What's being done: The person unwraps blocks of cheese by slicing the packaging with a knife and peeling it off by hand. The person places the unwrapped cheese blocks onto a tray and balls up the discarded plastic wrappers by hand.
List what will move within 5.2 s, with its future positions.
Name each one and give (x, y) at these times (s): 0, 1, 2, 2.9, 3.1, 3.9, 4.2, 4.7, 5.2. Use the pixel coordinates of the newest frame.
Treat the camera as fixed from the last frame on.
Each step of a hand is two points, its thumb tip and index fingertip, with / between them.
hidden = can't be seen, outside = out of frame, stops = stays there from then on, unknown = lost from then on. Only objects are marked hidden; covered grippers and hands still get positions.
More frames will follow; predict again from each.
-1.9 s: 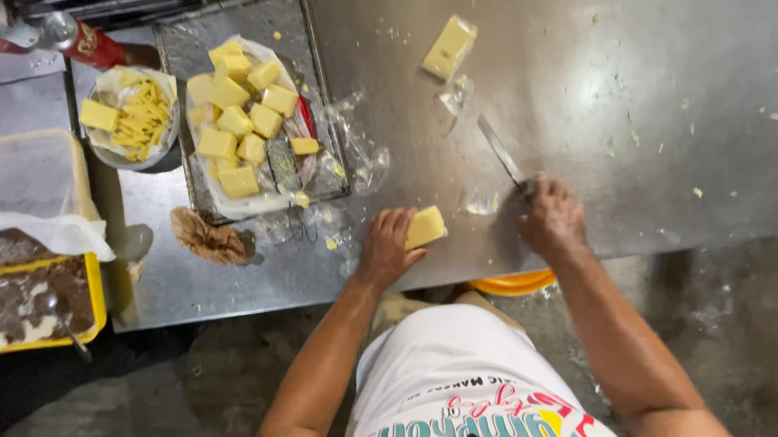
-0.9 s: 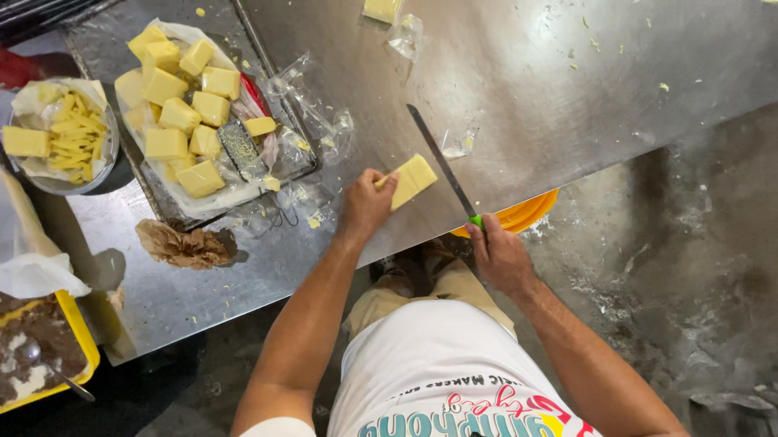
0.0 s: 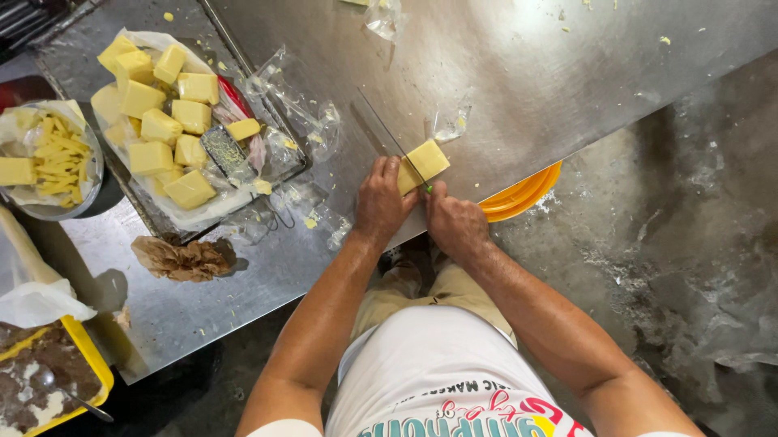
green-handled knife: (410, 163) (422, 175) (463, 55) stops
yellow cheese half-block: (430, 158) (428, 154) (434, 164) (391, 118) (399, 128) (344, 147) (346, 102) (369, 114) (379, 114)
yellow cheese half-block: (406, 177) (406, 173) (412, 182) (364, 135) (346, 138) (281, 179) (221, 204) (287, 170) (287, 170)
clear plastic wrapper: hidden hidden hidden hidden hidden (327, 159) (337, 113) (361, 132) (362, 123)
left hand: (417, 190)/(399, 158) (416, 190)/(397, 154) (416, 202)/(399, 157) (329, 87)/(357, 113) (322, 79)/(347, 111) (283, 135)/(288, 146) (226, 165)/(245, 174) (339, 136)/(338, 155) (353, 122)/(349, 130)
right hand: (426, 196)/(440, 198) (435, 206)/(450, 209) (462, 165)/(469, 126) (376, 62)/(375, 101) (368, 61)/(368, 111) (343, 138)/(317, 140) (348, 105)/(319, 94) (369, 121)/(354, 100) (382, 131)/(362, 103)

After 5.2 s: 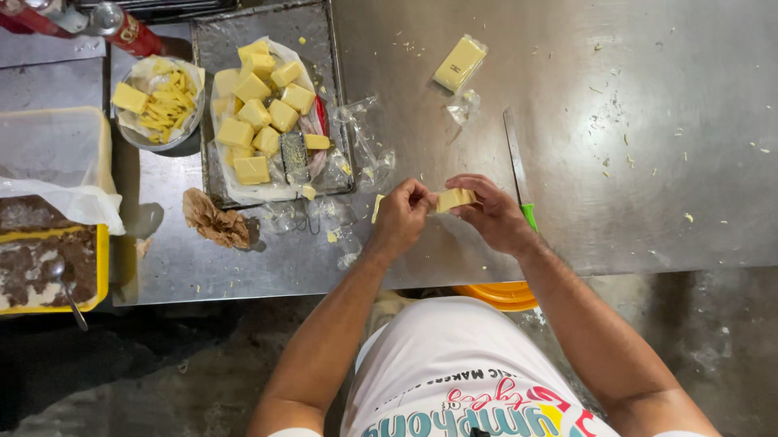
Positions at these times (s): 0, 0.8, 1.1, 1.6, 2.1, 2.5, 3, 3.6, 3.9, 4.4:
green-handled knife: (520, 186) (520, 186) (520, 186) (520, 186) (520, 186) (520, 186) (520, 186) (520, 186) (541, 187) (488, 188)
yellow cheese half-block: (455, 199) (451, 206) (448, 201) (426, 202) (349, 192) (327, 137) (324, 115) stops
yellow cheese half-block: (378, 209) (378, 209) (378, 209) (378, 209) (378, 209) (378, 209) (376, 203) (412, 218) (428, 207) (446, 203)
clear plastic wrapper: (439, 200) (437, 206) (433, 207) (401, 207) (315, 224) (297, 228) (272, 217) (278, 236) stops
left hand: (433, 197)/(427, 201) (436, 201)/(429, 199) (432, 202)/(420, 205) (382, 202)/(379, 202) (293, 218)/(288, 214) (266, 228)/(263, 223) (288, 213)/(267, 203) (405, 201)/(419, 200) (407, 191)/(426, 199) (425, 176)/(437, 182)
right hand: (455, 212)/(449, 186) (460, 218)/(450, 193) (441, 209)/(438, 189) (440, 185)/(424, 182) (351, 178)/(326, 176) (315, 129)/(306, 114) (398, 229)/(402, 191) (466, 229)/(488, 188) (537, 232)/(551, 223) (502, 240)/(498, 236)

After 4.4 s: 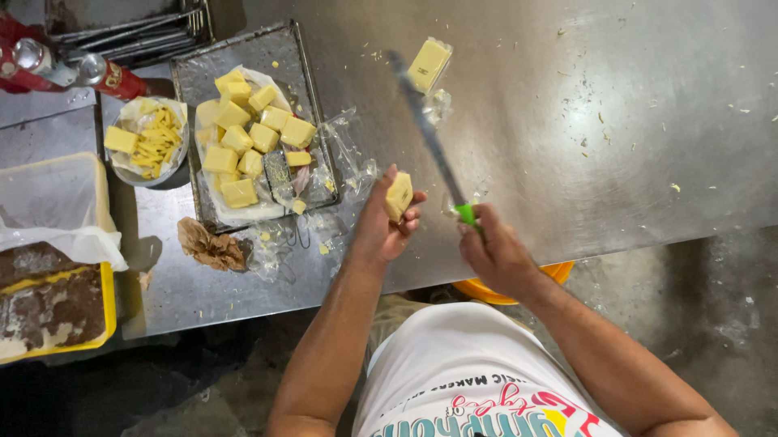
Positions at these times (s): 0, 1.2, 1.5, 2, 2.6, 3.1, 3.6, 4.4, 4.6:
green-handled knife: (449, 180) (387, 184) (408, 220) (481, 248) (481, 194) stops
yellow cheese half-block: (399, 195) (384, 184) (369, 184) (349, 178) (390, 199) (384, 207) (385, 205) (379, 240) (378, 239)
clear plastic wrapper: hidden hidden hidden (351, 175) (400, 197) (390, 206) (393, 204) (400, 229) (398, 232)
left hand: (390, 176)/(403, 181) (355, 160)/(388, 166) (343, 162)/(377, 165) (324, 162)/(356, 160) (370, 182)/(394, 179) (367, 183)/(390, 186) (398, 197)/(393, 188) (356, 218)/(394, 223) (359, 208)/(385, 218)
right hand: (467, 227)/(464, 225) (418, 232)/(433, 231) (436, 262)/(451, 259) (506, 283)/(514, 277) (403, 195)/(407, 200) (420, 190)/(426, 198) (400, 216)/(400, 213) (420, 214)/(419, 224) (416, 214)/(416, 222)

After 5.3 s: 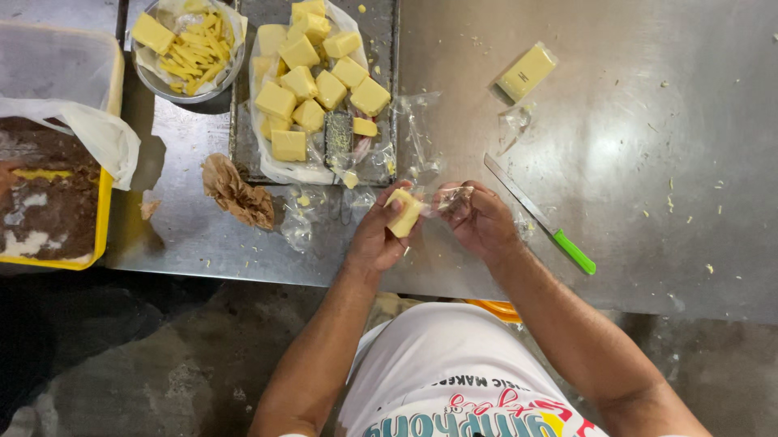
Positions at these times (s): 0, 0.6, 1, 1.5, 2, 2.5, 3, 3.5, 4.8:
green-handled knife: (542, 220) (542, 220) (542, 220) (542, 220) (542, 220) (544, 229) (520, 259) (492, 238) (511, 281)
yellow cheese half-block: (402, 212) (364, 207) (300, 142) (316, 132) (331, 157) stops
yellow cheese half-block: (536, 62) (536, 62) (536, 62) (527, 67) (476, 148) (478, 238) (507, 227) (518, 224) (521, 227)
yellow cheese half-block: (514, 84) (514, 84) (514, 84) (508, 93) (472, 186) (455, 261) (478, 237) stops
clear plastic wrapper: (442, 202) (425, 185) (461, 201) (480, 134) (483, 99) stops
left hand: (399, 202)/(408, 187) (370, 202)/(391, 184) (316, 154)/(305, 130) (321, 161)/(300, 131) (421, 208)/(427, 190) (460, 260)/(441, 232) (464, 253)/(457, 213) (472, 249)/(465, 216) (472, 250)/(467, 217)
right hand: (464, 197)/(461, 205) (454, 179)/(450, 179) (486, 204)/(488, 199) (510, 86)/(558, 74) (476, 184)/(495, 137) (552, 256)/(556, 246) (519, 293)/(524, 299) (485, 262)/(493, 273) (503, 315)/(516, 322)

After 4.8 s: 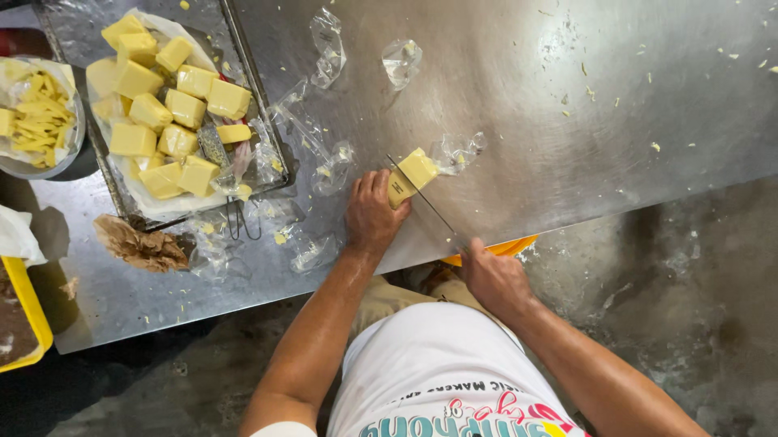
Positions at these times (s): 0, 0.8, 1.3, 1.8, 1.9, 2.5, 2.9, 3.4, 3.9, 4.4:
green-handled knife: (445, 222) (421, 211) (489, 131) stops
yellow cheese half-block: (418, 168) (418, 172) (414, 175) (395, 193) (389, 194) (398, 203) (391, 206) (396, 195) (410, 198) (397, 175)
yellow cheese half-block: (397, 188) (396, 186) (397, 190) (393, 202) (387, 195) (368, 189) (351, 198) (402, 202) stops
clear plastic wrapper: hidden hidden hidden hidden hidden (400, 183) (389, 186) (406, 193) (418, 182) (400, 167)
left hand: (409, 203)/(388, 172) (409, 205)/(388, 176) (404, 212)/(383, 174) (376, 183)/(384, 180) (375, 178)/(379, 171) (340, 144)/(353, 169) (317, 158)/(330, 181) (396, 209)/(398, 217) (414, 196)/(412, 193) (391, 174)/(384, 170)
right hand: (460, 255)/(477, 257) (437, 235)/(453, 240) (456, 193)/(453, 149) (404, 201)/(392, 155) (402, 211)/(383, 152) (432, 137)/(394, 162) (405, 184)/(392, 172) (414, 180)/(406, 171) (421, 154)/(407, 171) (415, 173)/(402, 146)

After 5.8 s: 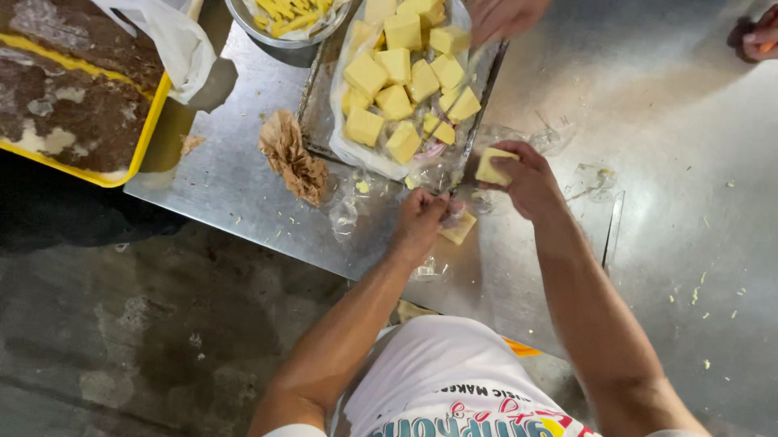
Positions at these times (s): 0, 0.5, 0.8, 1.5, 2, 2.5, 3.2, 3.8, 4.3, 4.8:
green-handled knife: (607, 257) (607, 257) (607, 257) (607, 257) (588, 251) (560, 262) (557, 264) (544, 257) (530, 266) (504, 296)
yellow cheese half-block: (496, 166) (472, 32) stops
yellow cheese half-block: (458, 227) (460, 215) (461, 207) (479, 217) (456, 208) (466, 208) (471, 212) (470, 214) (457, 214) (453, 204)
clear plastic wrapper: (451, 210) (458, 215) (495, 211) (534, 225) stops
left hand: (443, 197)/(439, 205) (454, 195)/(450, 194) (467, 175)/(445, 152) (509, 244)/(506, 216) (466, 173)/(472, 189) (477, 172)/(493, 200) (486, 174)/(492, 201) (480, 180)/(491, 207) (470, 170)/(483, 200) (467, 167)/(488, 193)
right hand: (498, 156)/(495, 146) (454, 242)/(453, 199) (488, 214)/(483, 205) (522, 225)/(517, 222) (560, 278)/(588, 269) (530, 295)/(536, 298) (527, 296)/(534, 299) (514, 288)/(522, 293) (506, 297)/(515, 303) (496, 335)/(508, 335)

